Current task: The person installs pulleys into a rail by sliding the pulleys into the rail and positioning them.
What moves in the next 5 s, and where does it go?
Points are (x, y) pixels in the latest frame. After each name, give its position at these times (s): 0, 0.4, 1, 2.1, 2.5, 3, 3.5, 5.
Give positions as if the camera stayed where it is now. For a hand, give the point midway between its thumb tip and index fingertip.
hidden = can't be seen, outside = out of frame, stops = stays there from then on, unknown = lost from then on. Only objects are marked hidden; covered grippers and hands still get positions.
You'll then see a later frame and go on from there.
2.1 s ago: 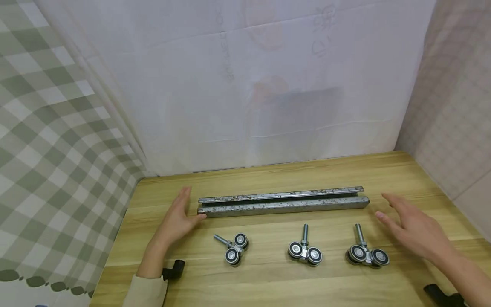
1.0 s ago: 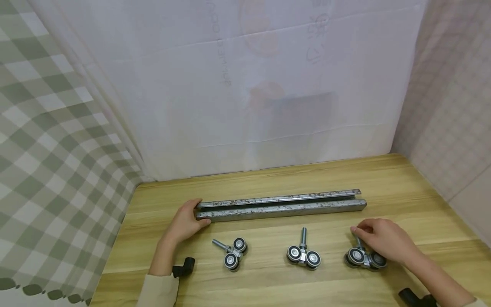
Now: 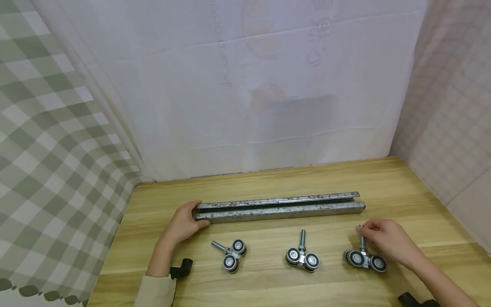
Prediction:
four-wheel metal pulley with bolt: (364, 257) (365, 255) (363, 246) (361, 235) (367, 231) (372, 224) (378, 217) (375, 201)
right hand: (366, 234) (366, 230) (368, 230) (377, 228) (385, 224) (391, 216) (398, 210) (395, 190)

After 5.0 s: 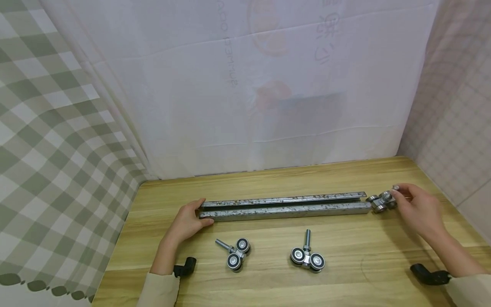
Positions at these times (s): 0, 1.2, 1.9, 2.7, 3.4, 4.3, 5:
four-wheel metal pulley with bolt: (383, 201) (375, 200) (369, 200) (364, 200) (357, 200) (343, 200) (334, 201)
right hand: (403, 190) (389, 191) (382, 193) (376, 193) (369, 194) (353, 195) (344, 195)

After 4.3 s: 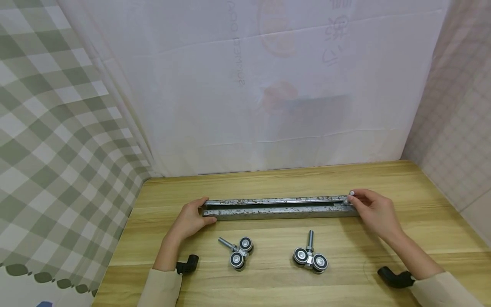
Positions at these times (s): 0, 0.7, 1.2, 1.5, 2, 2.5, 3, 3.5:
four-wheel metal pulley with bolt: (347, 202) (338, 202) (331, 202) (328, 202) (321, 202) (315, 202) (310, 202) (305, 202)
right hand: (357, 197) (347, 197) (341, 198) (337, 198) (330, 198) (324, 198) (319, 198) (314, 199)

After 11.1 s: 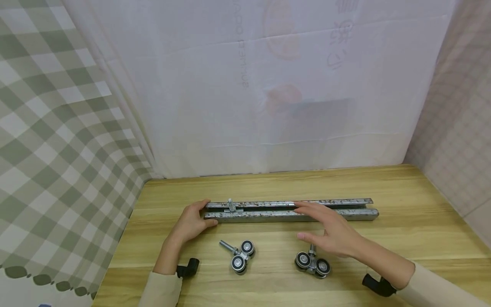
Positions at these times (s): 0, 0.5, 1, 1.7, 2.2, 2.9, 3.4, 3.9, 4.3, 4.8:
four-wheel metal pulley with bolt: (312, 263) (312, 263) (312, 263) (312, 262) (312, 264) (311, 267) (311, 257) (316, 253) (320, 252) (325, 251)
right hand: (301, 224) (314, 233) (314, 238) (314, 244) (313, 244) (315, 244) (316, 248) (322, 249) (329, 249) (336, 247)

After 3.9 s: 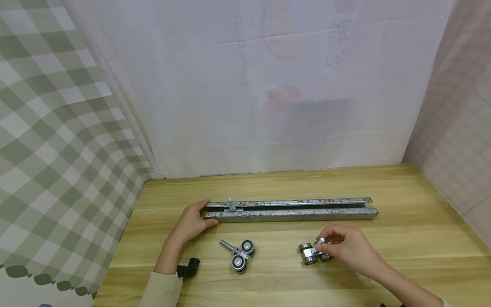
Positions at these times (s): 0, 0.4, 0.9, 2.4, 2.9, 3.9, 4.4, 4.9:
four-wheel metal pulley with bolt: (315, 252) (319, 251) (325, 249) (352, 243) (359, 241) (381, 235) (387, 230) (391, 224)
right hand: (321, 247) (329, 248) (335, 246) (366, 238) (376, 236) (397, 228) (405, 221) (410, 215)

